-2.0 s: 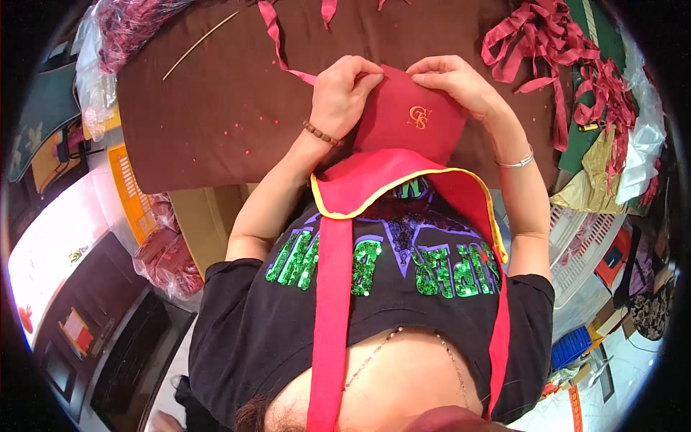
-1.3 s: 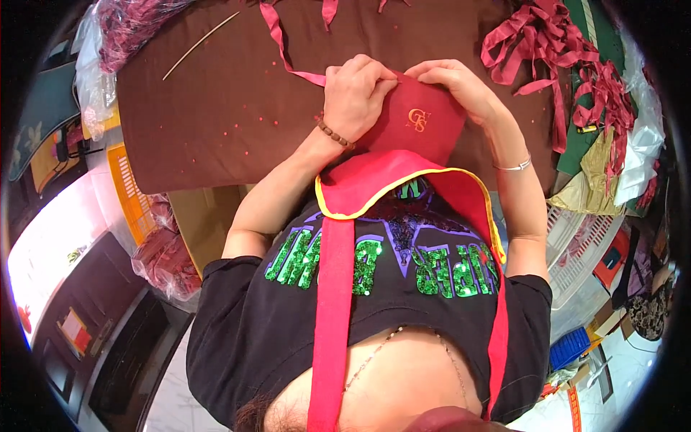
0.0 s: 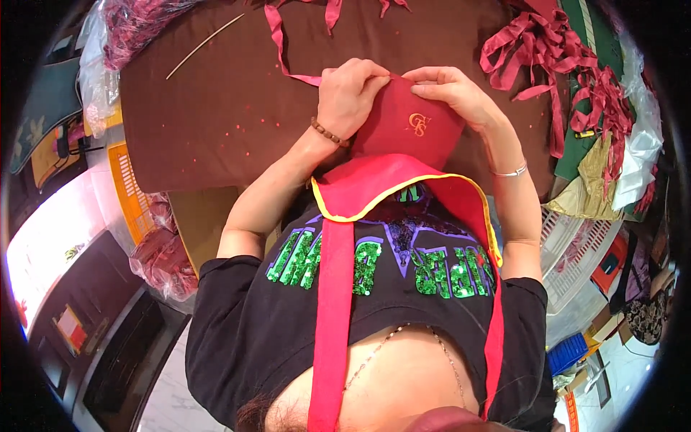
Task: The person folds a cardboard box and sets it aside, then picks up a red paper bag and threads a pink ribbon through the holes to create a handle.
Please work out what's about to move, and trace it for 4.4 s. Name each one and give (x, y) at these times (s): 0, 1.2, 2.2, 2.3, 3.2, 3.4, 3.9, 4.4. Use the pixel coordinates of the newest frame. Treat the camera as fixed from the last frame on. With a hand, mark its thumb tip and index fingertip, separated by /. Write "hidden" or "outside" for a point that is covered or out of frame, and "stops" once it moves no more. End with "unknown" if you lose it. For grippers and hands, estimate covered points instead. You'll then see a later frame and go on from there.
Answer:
red paper bag with gold logo: (410, 124) (409, 124) (410, 125) (408, 125) (411, 134) (407, 120) (396, 143) (393, 133)
pink satin ribbon: (284, 65) (292, 64) (298, 65) (298, 62) (304, 73) (298, 63) (299, 74) (296, 60)
left hand: (385, 80)/(383, 73) (391, 88)/(388, 85) (392, 88)/(392, 86) (389, 85)/(388, 79) (401, 92)/(401, 90) (397, 83)/(395, 80) (371, 102)/(379, 99) (381, 93)/(379, 88)
right hand: (416, 90)/(400, 82) (413, 90)/(398, 81) (419, 89)/(405, 87) (419, 91)/(407, 86) (418, 97)/(407, 90) (414, 87)/(403, 80) (395, 105)/(384, 94) (392, 98)/(382, 87)

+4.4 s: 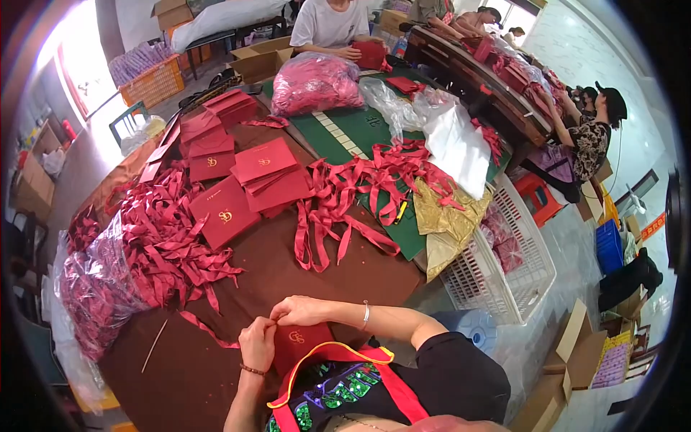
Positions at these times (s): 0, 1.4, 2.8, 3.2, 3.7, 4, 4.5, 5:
pink satin ribbon: (214, 336) (232, 341) (247, 345) (240, 352) (235, 339) (236, 357) (244, 347) (249, 344)
left hand: (274, 326)/(270, 324) (268, 333)/(271, 332) (217, 373)/(212, 351) (206, 382)/(202, 367) (180, 361)/(177, 355) (193, 331)/(200, 325) (280, 318)/(278, 314) (290, 324)/(286, 327)
right hand: (281, 324)/(273, 321) (275, 338)/(270, 332) (308, 315)/(304, 303) (312, 311)/(312, 301) (313, 312)/(314, 307) (298, 312)/(299, 310) (296, 310)/(297, 314) (304, 314)/(304, 314)

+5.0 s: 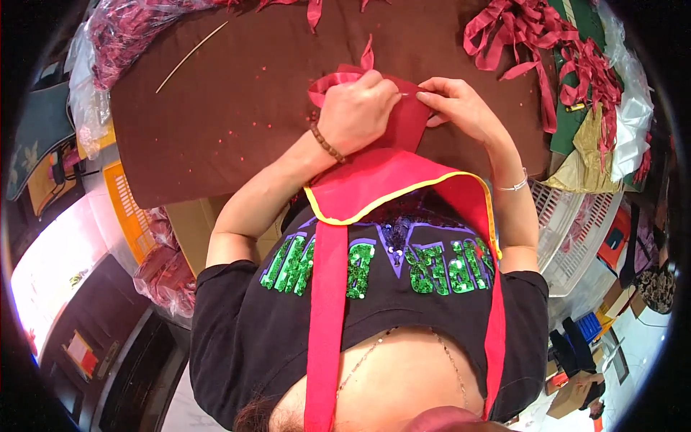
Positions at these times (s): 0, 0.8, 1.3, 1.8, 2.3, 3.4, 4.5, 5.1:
red paper bag with gold logo: (389, 121) (389, 121) (381, 129) (366, 125) (365, 126) (361, 118) (349, 119) (399, 98)
pink satin ribbon: (322, 86) (323, 88) (314, 87) (346, 116) (351, 116) (347, 130) (404, 30) (360, 61)
left hand: (397, 93)/(388, 93) (406, 101)/(398, 101) (401, 92)/(397, 87) (396, 93)/(413, 80) (395, 81)/(412, 55) (379, 43)/(370, 43) (373, 54)/(397, 48) (343, 61)/(346, 41)
right hand: (419, 94)/(414, 94) (416, 103)/(413, 101) (413, 105)/(412, 97) (408, 111)/(413, 98) (405, 114)/(407, 102) (402, 111)/(401, 105) (415, 100)/(419, 84) (441, 75)/(446, 66)

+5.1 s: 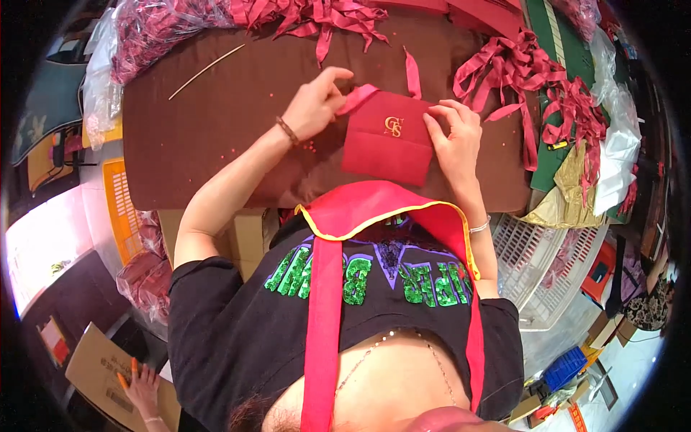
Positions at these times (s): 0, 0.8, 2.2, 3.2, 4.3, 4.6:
red paper bag with gold logo: (390, 136) (373, 148) (384, 134) (385, 154) stops
pink satin ribbon: (358, 98) (366, 68) (340, 92) (395, 78) (395, 93) (396, 94)
pink satin ribbon: hidden (474, 65) (277, 86) (225, 131) (269, 140) (269, 138)
left hand: (343, 97)/(348, 79) (454, 92)/(454, 76) (255, 95)/(254, 87) (293, 99)/(285, 93) (367, 126)/(362, 122) (364, 133)/(359, 128)
right hand: (430, 117)/(436, 108) (384, 121)/(398, 92) (389, 71)/(385, 60) (379, 112)/(378, 106) (385, 134)/(378, 126) (386, 131)/(378, 125)

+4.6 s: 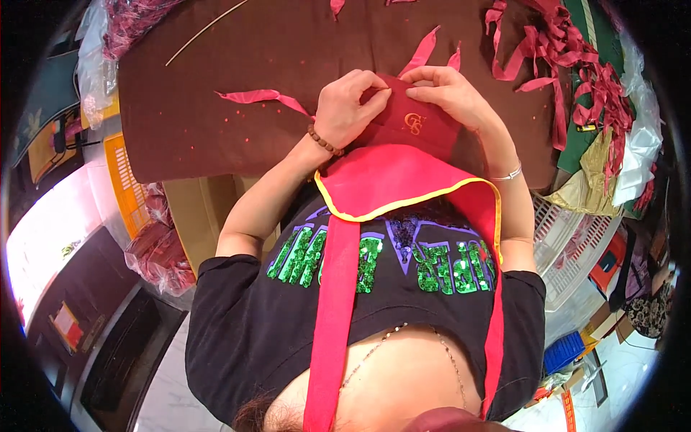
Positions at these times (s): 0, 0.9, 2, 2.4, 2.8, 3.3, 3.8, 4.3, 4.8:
red paper bag with gold logo: (408, 121) (411, 122) (414, 126) (416, 127) (408, 125) (405, 126) (390, 124) (396, 124) (404, 124)
pink satin ribbon: (279, 97) (281, 99) (292, 100) (295, 100) (286, 101) (279, 98) (335, 106) (363, 124) (367, 128)
left hand: (387, 92)/(380, 87) (394, 91)/(383, 91) (397, 92)/(388, 92) (399, 94)/(391, 92) (394, 89)/(384, 86) (394, 93)/(393, 80) (395, 90)/(379, 82) (411, 28)/(402, 24) (388, 85)/(389, 78)
right hand: (410, 92)/(401, 84) (412, 93)/(402, 83) (412, 96)/(404, 83) (413, 97)/(405, 86) (413, 98)/(404, 88) (412, 98)/(407, 84) (408, 108)/(412, 94) (406, 103)/(411, 89) (433, 111)/(438, 96)

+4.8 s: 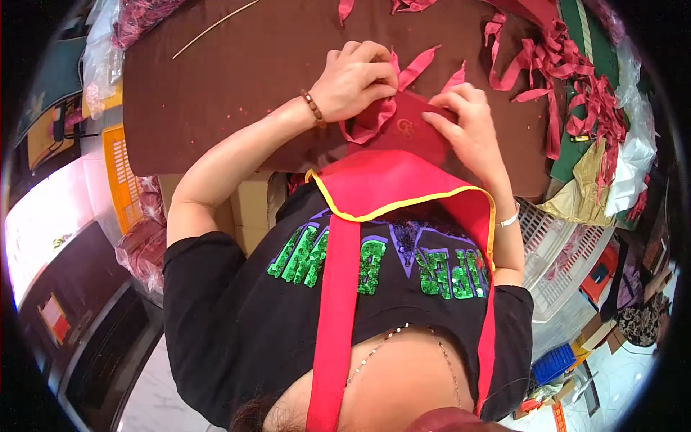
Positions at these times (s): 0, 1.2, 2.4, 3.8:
red paper bag with gold logo: (402, 130) (404, 113) (395, 124) (392, 122)
pink satin ribbon: (419, 66) (429, 54) (408, 58) (414, 62)
pink satin ribbon: (365, 132) (322, 92) (384, 61) (342, 117)
left hand: (388, 90)/(389, 84) (254, 110)/(256, 104) (399, 112)/(395, 105) (408, 113)/(408, 110)
right hand: (430, 117)/(436, 103) (446, 103)/(446, 99) (426, 111)/(426, 106) (427, 116)/(427, 111)

